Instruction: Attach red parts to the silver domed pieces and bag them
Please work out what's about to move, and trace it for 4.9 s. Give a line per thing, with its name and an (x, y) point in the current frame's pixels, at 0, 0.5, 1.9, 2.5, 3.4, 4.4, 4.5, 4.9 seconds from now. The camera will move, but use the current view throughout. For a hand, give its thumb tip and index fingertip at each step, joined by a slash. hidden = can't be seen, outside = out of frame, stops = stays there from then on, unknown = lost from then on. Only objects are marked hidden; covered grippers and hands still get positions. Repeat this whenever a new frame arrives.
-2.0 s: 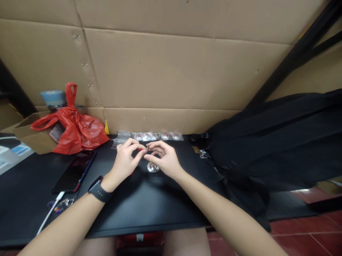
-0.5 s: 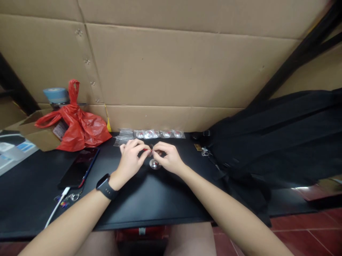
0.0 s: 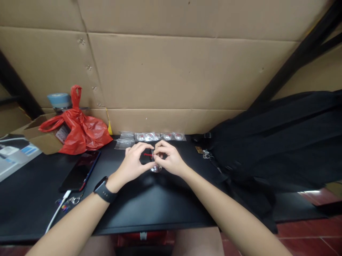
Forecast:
silver domed piece with red stem: (156, 168) (156, 168) (150, 158) (161, 148) (169, 145) (163, 156) (163, 156) hidden
silver domed piece: (154, 154) (155, 158) (151, 158) (160, 148) (167, 145) (164, 155) (163, 155) (161, 155)
small red stem: (148, 154) (148, 156) (147, 159) (156, 150) (162, 147) (162, 155) (162, 155) hidden
small clear zip bag: hidden hidden hidden (121, 141) (153, 157) (150, 153) stops
left hand: (153, 162)/(153, 150) (148, 158)/(149, 157) (150, 158)/(150, 159) (121, 150)/(124, 146) (155, 165)/(157, 160) (152, 172)/(159, 166) (152, 171)/(159, 167) (153, 173)/(160, 169)
right hand: (155, 157)/(154, 159) (154, 165)/(152, 164) (151, 165)/(151, 154) (158, 153)/(160, 146) (164, 151)/(164, 143) (159, 165)/(162, 159) (159, 165)/(161, 158) (163, 163)/(157, 158)

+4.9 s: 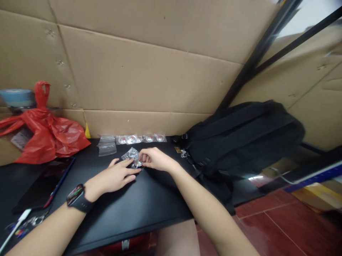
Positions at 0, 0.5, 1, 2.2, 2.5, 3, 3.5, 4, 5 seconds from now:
small clear zip bag: (133, 157) (132, 158) (132, 160) (133, 155) (132, 157) (134, 150) (150, 135) (158, 139) (158, 139)
silver domed piece: hidden hidden hidden hidden hidden hidden (152, 151) (151, 150) (132, 154)
left hand: (135, 177)/(142, 172) (131, 173)/(136, 174) (120, 163)/(130, 160) (131, 162)/(134, 153) (126, 159)/(130, 150) (125, 153)/(126, 141) (107, 146)/(109, 145) (111, 170)/(114, 170) (130, 156)/(130, 156)
right hand: (145, 165)/(139, 161) (136, 158)/(135, 156) (142, 163)/(136, 159) (136, 160)/(135, 155) (139, 161)/(136, 154) (141, 152)/(141, 144) (148, 138)/(151, 132) (151, 157)/(148, 150) (131, 164)/(133, 150)

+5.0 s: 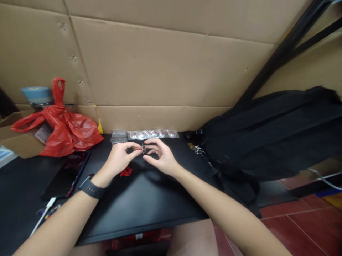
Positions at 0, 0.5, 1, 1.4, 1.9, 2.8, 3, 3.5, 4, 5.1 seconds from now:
silver domed piece: (144, 149) (143, 149) (147, 150) (147, 150) (148, 152) (151, 164) stops
small red stem: (141, 149) (139, 149) (143, 153) (142, 151) (143, 153) (150, 161) (150, 161) (150, 161) hidden hidden
silver domed piece: hidden hidden hidden hidden hidden (161, 148) (162, 147) (150, 145) (146, 148) (148, 150)
small red stem: hidden hidden hidden hidden hidden (129, 169) (132, 167) (139, 151) (143, 148) (147, 153)
left hand: (142, 150)/(142, 151) (139, 151)/(141, 149) (143, 151)/(145, 152) (144, 150)/(144, 151) (146, 152)/(146, 155) (129, 169)/(129, 167) (130, 166)/(127, 168) (139, 150)/(139, 151) (142, 149)/(144, 151) (147, 155)/(146, 151)
right hand: (144, 158)/(146, 144) (142, 159)/(147, 150) (146, 160)/(150, 154) (148, 152)/(146, 154) (149, 152)/(148, 156) (161, 151)/(157, 145) (161, 151)/(158, 145) (151, 152)/(150, 141) (145, 158)/(147, 143) (150, 150)/(149, 155)

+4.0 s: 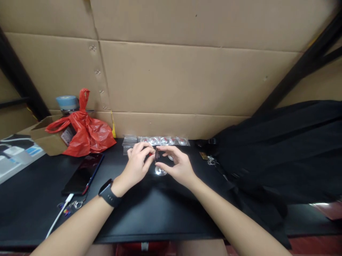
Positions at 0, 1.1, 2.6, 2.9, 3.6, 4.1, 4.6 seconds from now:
silver domed piece: (161, 170) (161, 170) (157, 159) (159, 156) (170, 163) stops
silver domed piece: (157, 154) (159, 157) (155, 158) (158, 155) (171, 162) (172, 163) (170, 161)
small red stem: (154, 154) (158, 159) (151, 156) (153, 156) (167, 161) stops
left hand: (154, 155)/(155, 157) (158, 161)/(157, 157) (153, 157)/(154, 159) (149, 161)/(147, 159) (154, 177)/(154, 171) (155, 177)/(159, 168) (155, 179)/(161, 171)
right hand: (156, 164)/(159, 149) (161, 157)/(160, 162) (157, 160)/(154, 151) (158, 164)/(157, 150) (170, 170)/(161, 161) (168, 171)/(164, 165) (164, 170)/(164, 163)

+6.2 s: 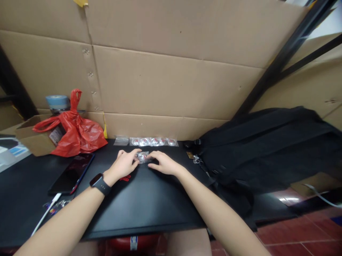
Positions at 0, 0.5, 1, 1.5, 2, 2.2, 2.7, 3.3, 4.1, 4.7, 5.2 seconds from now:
small clear zip bag: (143, 157) (139, 159) (140, 156) (144, 153) (155, 145) (170, 139) (173, 141) stops
silver domed piece: hidden hidden hidden hidden (162, 156) (162, 156) (162, 156) (161, 155) (143, 153) stops
small red stem: hidden hidden hidden hidden hidden (125, 169) (127, 169) (136, 159) (140, 153) stops
left hand: (139, 161)/(143, 153) (139, 156)/(140, 157) (138, 157)/(138, 159) (139, 155)/(138, 158) (137, 156)/(137, 153) (130, 152)/(131, 148) (126, 170)/(126, 168) (136, 159)/(135, 160) (141, 154)/(139, 150) (141, 152)/(136, 151) (141, 153)/(140, 152)
right hand: (150, 166)/(146, 160) (144, 162)/(143, 157) (144, 162)/(145, 159) (149, 156)/(149, 156) (160, 146)/(160, 148) (174, 140)/(173, 141) (173, 143)/(175, 140) (160, 158)/(159, 149) (142, 162)/(142, 149) (142, 162)/(144, 149) (142, 161)/(146, 148)

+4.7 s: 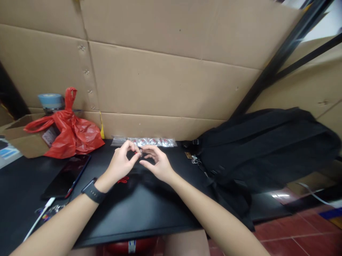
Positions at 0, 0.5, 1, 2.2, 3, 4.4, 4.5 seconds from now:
silver domed piece: (141, 153) (143, 153) (144, 156) (152, 164) stops
small red stem: (138, 153) (139, 154) (139, 155) (154, 163) stops
silver domed piece: hidden hidden hidden (160, 157) (164, 158) (144, 156) (144, 156)
small red stem: hidden hidden hidden (127, 177) (132, 159) (141, 155) (142, 155)
left hand: (140, 153)/(135, 153) (139, 154)/(138, 154) (140, 155)/(138, 152) (128, 177)/(127, 176) (131, 159)/(131, 161) (142, 156)/(143, 157) (142, 157)/(142, 157)
right hand: (140, 163)/(143, 150) (141, 163)/(145, 150) (145, 154)/(146, 157) (158, 160)/(158, 157) (164, 164)/(162, 158) (141, 166)/(145, 153) (141, 166)/(146, 154)

